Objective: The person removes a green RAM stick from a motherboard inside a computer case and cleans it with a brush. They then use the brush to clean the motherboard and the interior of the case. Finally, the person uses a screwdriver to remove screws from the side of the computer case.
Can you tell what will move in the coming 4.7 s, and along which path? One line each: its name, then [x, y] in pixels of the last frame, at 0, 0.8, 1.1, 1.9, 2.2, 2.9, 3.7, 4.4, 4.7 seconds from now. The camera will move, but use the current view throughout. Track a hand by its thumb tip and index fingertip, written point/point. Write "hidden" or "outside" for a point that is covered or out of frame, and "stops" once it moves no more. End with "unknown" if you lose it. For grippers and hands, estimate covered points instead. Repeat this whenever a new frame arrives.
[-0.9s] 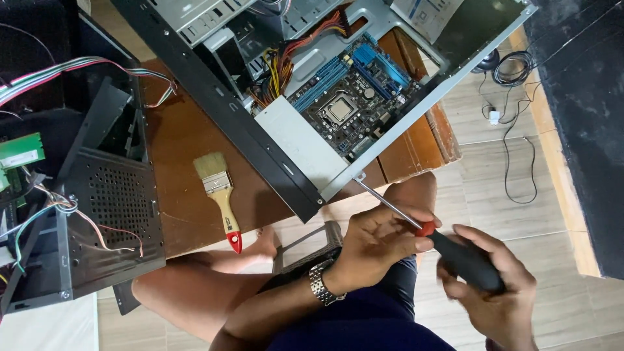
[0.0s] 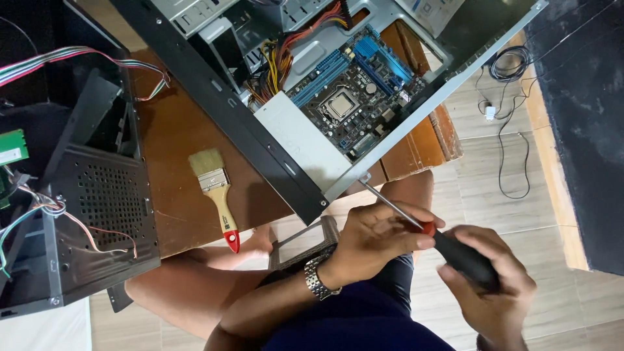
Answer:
screwdriver with black and red handle: [439, 239] [436, 239] [439, 240] [478, 201] [475, 211] [450, 140] [403, 227] [387, 232] [375, 249]
left hand: [432, 245]/[434, 221] [358, 190]/[375, 180] [357, 185]/[373, 178] [193, 227]/[200, 243] [186, 200]/[191, 225] [317, 224]/[287, 195] [363, 243]/[359, 226] [360, 201]/[370, 208] [341, 217]/[351, 221]
right hand: [448, 264]/[459, 237] [441, 256]/[456, 242] [446, 259]/[461, 245] [485, 229]/[466, 211] [483, 243]/[462, 221] [420, 173]/[442, 156] [413, 243]/[409, 235] [399, 248]/[391, 240] [387, 264]/[380, 259]

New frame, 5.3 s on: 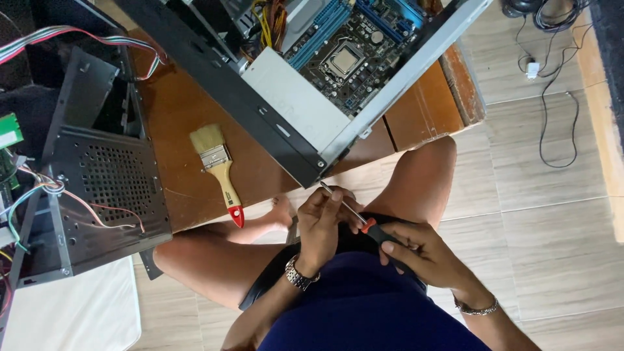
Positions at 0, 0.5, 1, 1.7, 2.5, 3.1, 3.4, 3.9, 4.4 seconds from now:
left hand: [338, 194]/[349, 200] [336, 195]/[346, 200] [390, 234]/[388, 228] [261, 229]/[264, 190] [373, 231]/[374, 217] [371, 227]/[373, 208] [371, 225]/[374, 215] [362, 209]/[369, 199] [337, 225]/[322, 215]
right hand: [383, 244]/[374, 248] [381, 245]/[369, 243] [379, 244]/[383, 241] [406, 230]/[380, 229] [381, 246]/[387, 236] [417, 231]/[384, 226] [413, 232]/[385, 226] [386, 255]/[389, 234] [392, 240]/[389, 224]

